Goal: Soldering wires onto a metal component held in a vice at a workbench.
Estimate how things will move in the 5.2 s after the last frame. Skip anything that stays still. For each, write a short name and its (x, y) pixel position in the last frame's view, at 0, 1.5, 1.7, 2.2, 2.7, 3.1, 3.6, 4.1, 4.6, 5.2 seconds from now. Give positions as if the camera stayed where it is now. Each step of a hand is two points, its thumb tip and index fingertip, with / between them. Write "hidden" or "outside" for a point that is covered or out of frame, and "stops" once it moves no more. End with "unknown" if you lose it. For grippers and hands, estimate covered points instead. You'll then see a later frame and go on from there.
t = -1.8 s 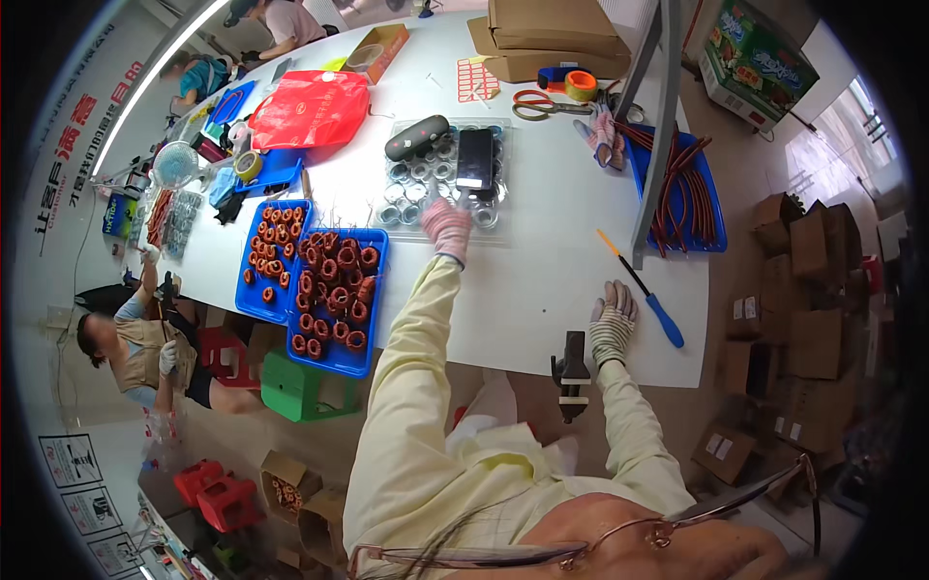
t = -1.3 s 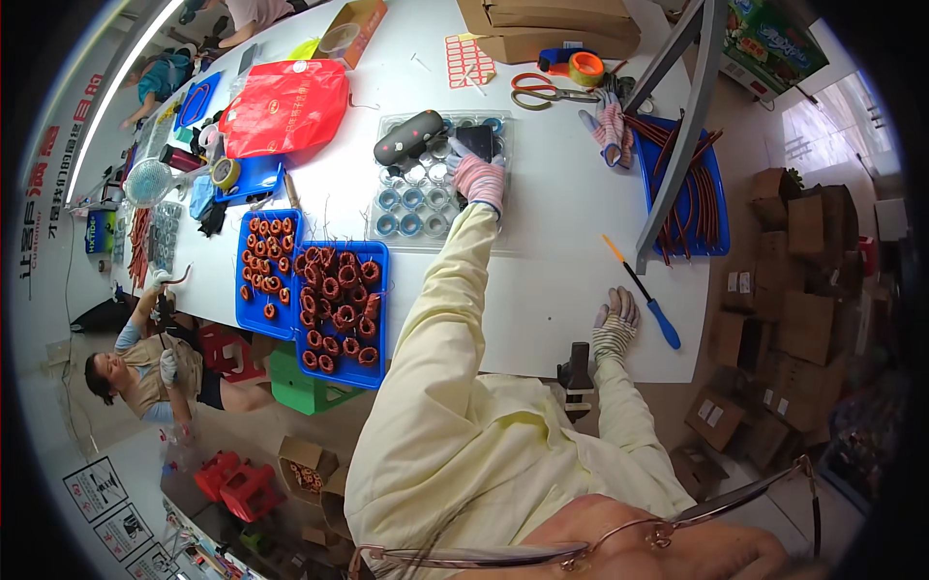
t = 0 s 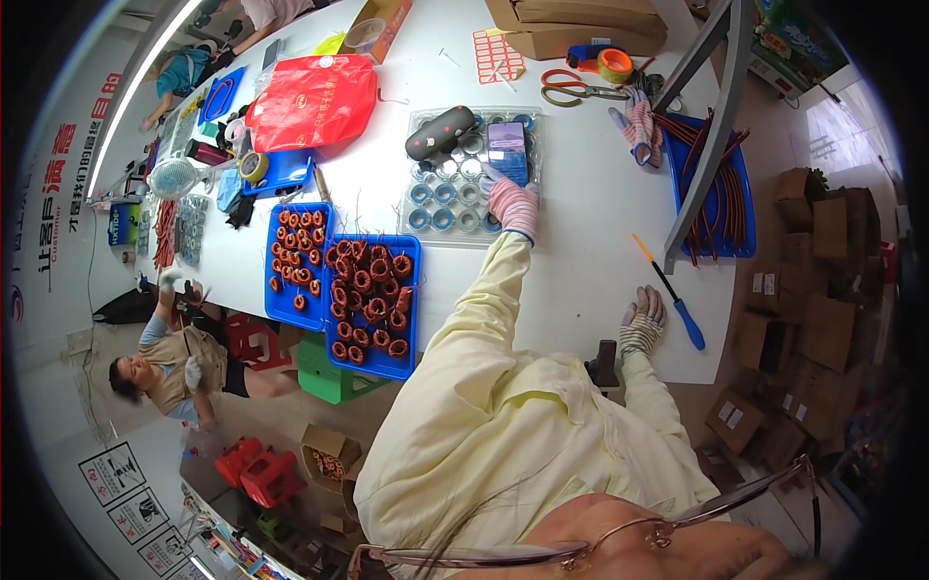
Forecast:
black smartphone: (507, 152) (510, 148) (509, 149) (550, 142) (592, 177) (592, 185) stops
dark glasses case: (438, 132) (438, 132) (438, 132) (438, 132) (438, 132) (438, 132) (484, 111) (571, 136) (567, 153) (567, 153)
clear plastic tray lid: (469, 174) (469, 174) (469, 174) (469, 174) (469, 174) (469, 174) (469, 174) (469, 174) (474, 171) (435, 68)
left hand: (537, 186)/(476, 165) (531, 180)/(476, 161) (530, 180)/(476, 160) (555, 173)/(541, 166) (602, 219)/(567, 174) (520, 157)/(490, 124) (502, 133)/(477, 135) (583, 155)/(553, 133) (545, 210)/(532, 196) (512, 100)/(499, 104)

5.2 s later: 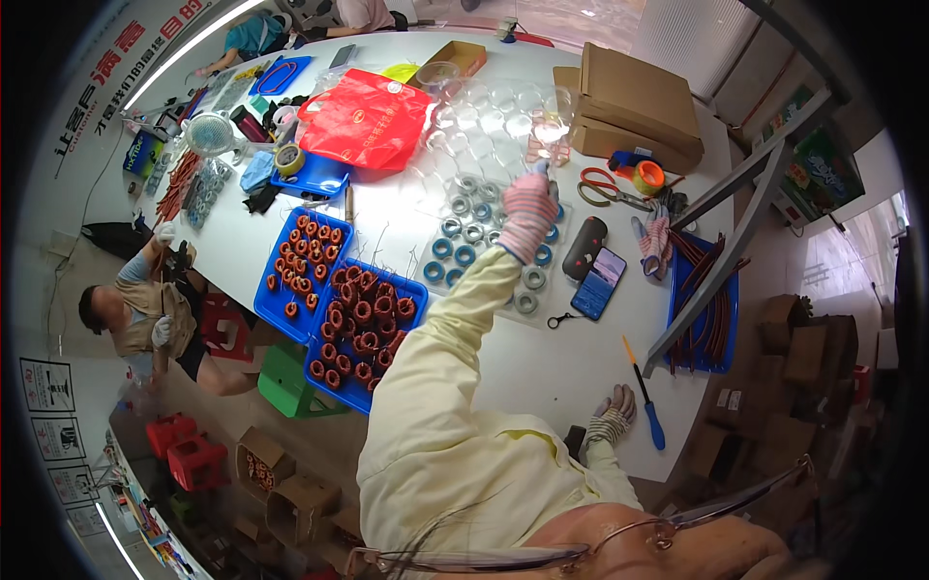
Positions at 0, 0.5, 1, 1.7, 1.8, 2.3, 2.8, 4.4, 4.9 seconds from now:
black smartphone: (598, 283) (598, 283) (598, 283) (598, 283) (598, 283) (598, 283) (602, 280) (500, 215) (500, 215)
dark glasses case: (585, 248) (585, 248) (585, 248) (588, 241) (586, 239) (478, 197) (468, 205) stops
left hand: (554, 188)/(541, 187) (552, 217)/(544, 185) (527, 239)/(513, 206) (592, 268)/(568, 234) (588, 260)/(565, 233) (477, 222)/(462, 217) (602, 317)/(581, 270) (565, 221)/(558, 206) (713, 496)/(763, 517)

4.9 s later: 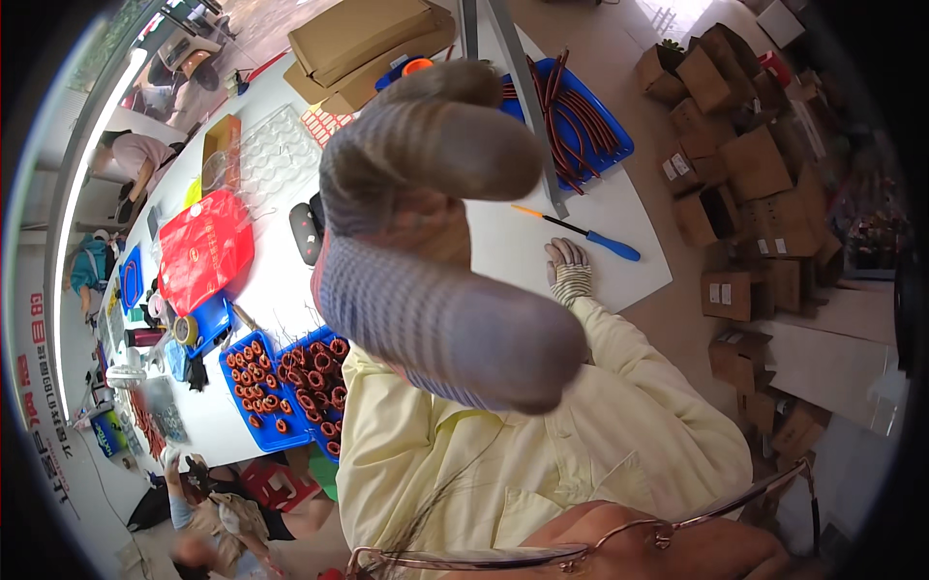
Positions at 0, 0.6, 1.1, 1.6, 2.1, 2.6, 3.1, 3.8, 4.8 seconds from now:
red wire bundle: hidden hidden hidden hidden hidden (574, 155) (596, 80) (433, 157) (465, 198)
red wire bundle: hidden hidden hidden hidden hidden (570, 160) (582, 98) (416, 167) (441, 203)
left hand: (470, 350)/(531, 353) (611, 422)/(734, 463) (585, 298)/(716, 305) (433, 218)/(437, 200) (412, 299)/(415, 290) (425, 301)/(427, 292) (426, 298)/(428, 289) (403, 300)/(393, 290) (439, 252)/(434, 249)
right hand: (552, 265)/(550, 247) (550, 265)/(550, 246) (549, 265)/(547, 246) (571, 203)/(570, 192) (552, 156)/(559, 151) (566, 147)/(565, 145) (653, 128)/(618, 114) (481, 195)/(471, 190) (584, 286)/(580, 276)

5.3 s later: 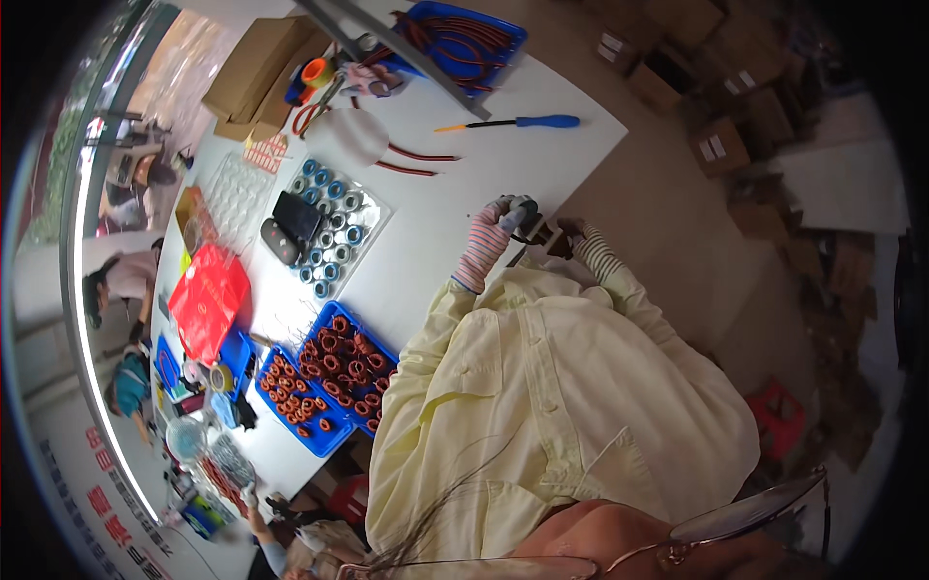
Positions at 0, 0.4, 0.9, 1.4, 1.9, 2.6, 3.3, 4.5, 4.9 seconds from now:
grey and blue ring core: (520, 212) (534, 228) (536, 227) (537, 229) (537, 230) (539, 230) (530, 217) (535, 223) (537, 231)
left hand: (522, 212)/(523, 200) (536, 230)/(536, 222) (533, 234)/(531, 224) (538, 236)/(534, 227) (535, 237)/(528, 226) (531, 232)/(526, 219) (525, 208)/(517, 193) (533, 213)/(526, 197) (539, 220)/(531, 202)
right hand: (567, 224)/(559, 217) (554, 249)/(551, 249) (515, 273)/(505, 265) (569, 263)/(557, 252) (558, 273)/(548, 249) (555, 277)/(546, 261) (542, 249)/(531, 227) (529, 257)/(529, 244) (538, 240)/(550, 211)

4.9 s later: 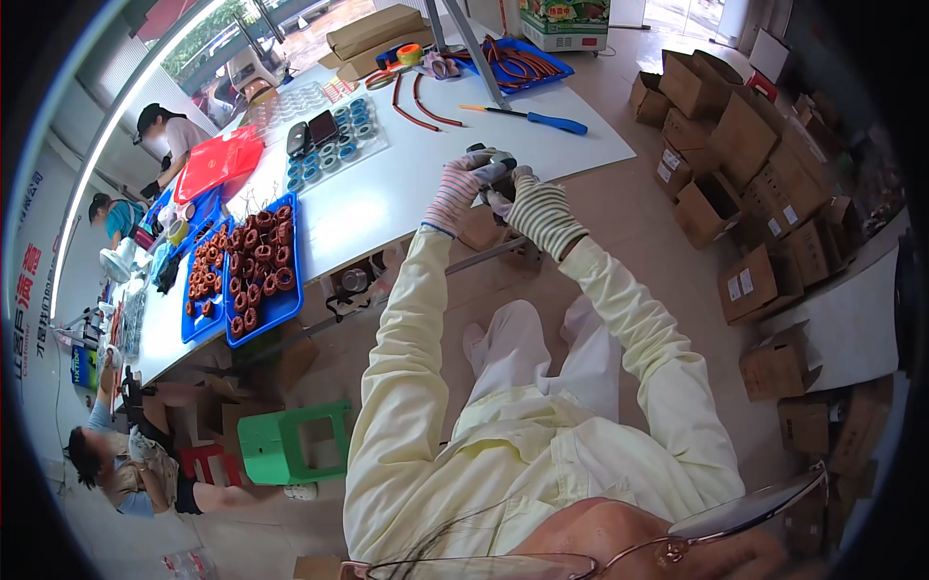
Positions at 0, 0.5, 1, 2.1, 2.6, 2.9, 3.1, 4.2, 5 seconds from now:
red wire bundle: (420, 103) (420, 103) (420, 103) (420, 103) (420, 103) (420, 103) (420, 103) (433, 94) (428, 211)
left hand: (502, 168)/(502, 157) (498, 168)/(501, 158) (493, 169)/(496, 157) (482, 179)/(481, 174) (511, 212)/(514, 228) (515, 222)/(514, 236) (466, 201)/(468, 204) (437, 100)/(436, 89) (414, 44)/(423, 29)
right hand: (495, 196)/(521, 179) (497, 229)/(498, 223) (486, 235)/(493, 224) (535, 176)/(528, 166) (517, 186)/(507, 189) (524, 186)/(514, 185) (558, 144)/(558, 136) (553, 149)/(548, 142) (420, 170)/(396, 164)

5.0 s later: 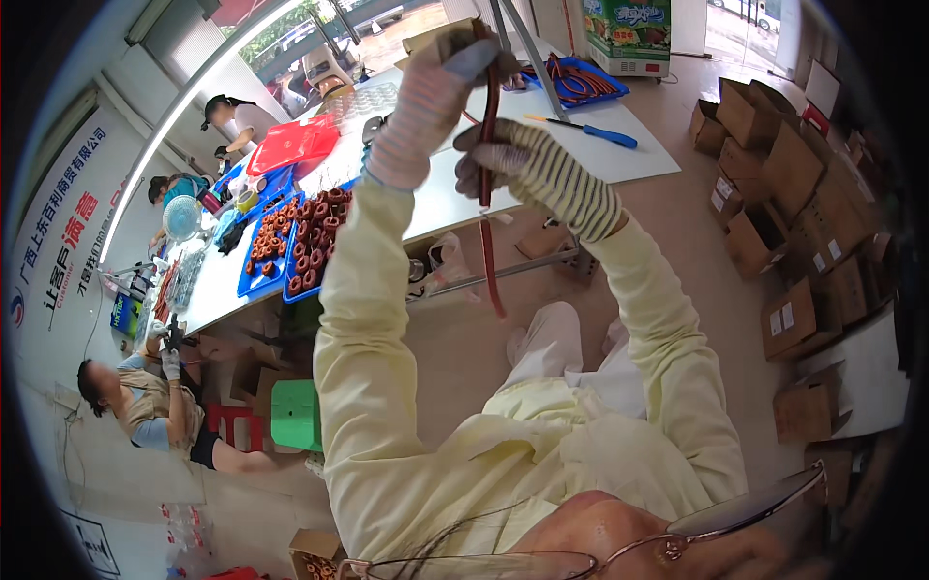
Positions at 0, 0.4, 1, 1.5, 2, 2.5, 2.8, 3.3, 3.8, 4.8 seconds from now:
red wire bundle: (486, 181) (543, 196) (561, 297) (576, 267) (599, 242) (598, 249) (599, 251) (592, 252) (618, 262) (591, 298)
blue-handled hook tool with orange tip: (581, 128) (581, 128) (579, 128) (643, 147) (685, 287) (689, 282) (693, 279) (683, 293) (709, 259) (664, 260)
left hand: (482, 49)/(489, 38) (518, 234)/(535, 229) (565, 290)/(570, 297) (566, 243)/(588, 269) (594, 219)/(611, 247) (597, 229)/(611, 256) (599, 232)/(614, 255) (593, 233)/(606, 259) (613, 273)/(610, 263) (534, 157)/(504, 154)
right hand: (482, 145)/(464, 142) (544, 177)/(533, 170) (595, 133)/(601, 122) (647, 180)/(650, 165) (707, 303)/(698, 278) (711, 295)/(703, 271) (700, 305)/(705, 276) (698, 312)/(692, 283) (729, 245)/(723, 221) (624, 271)/(613, 265)

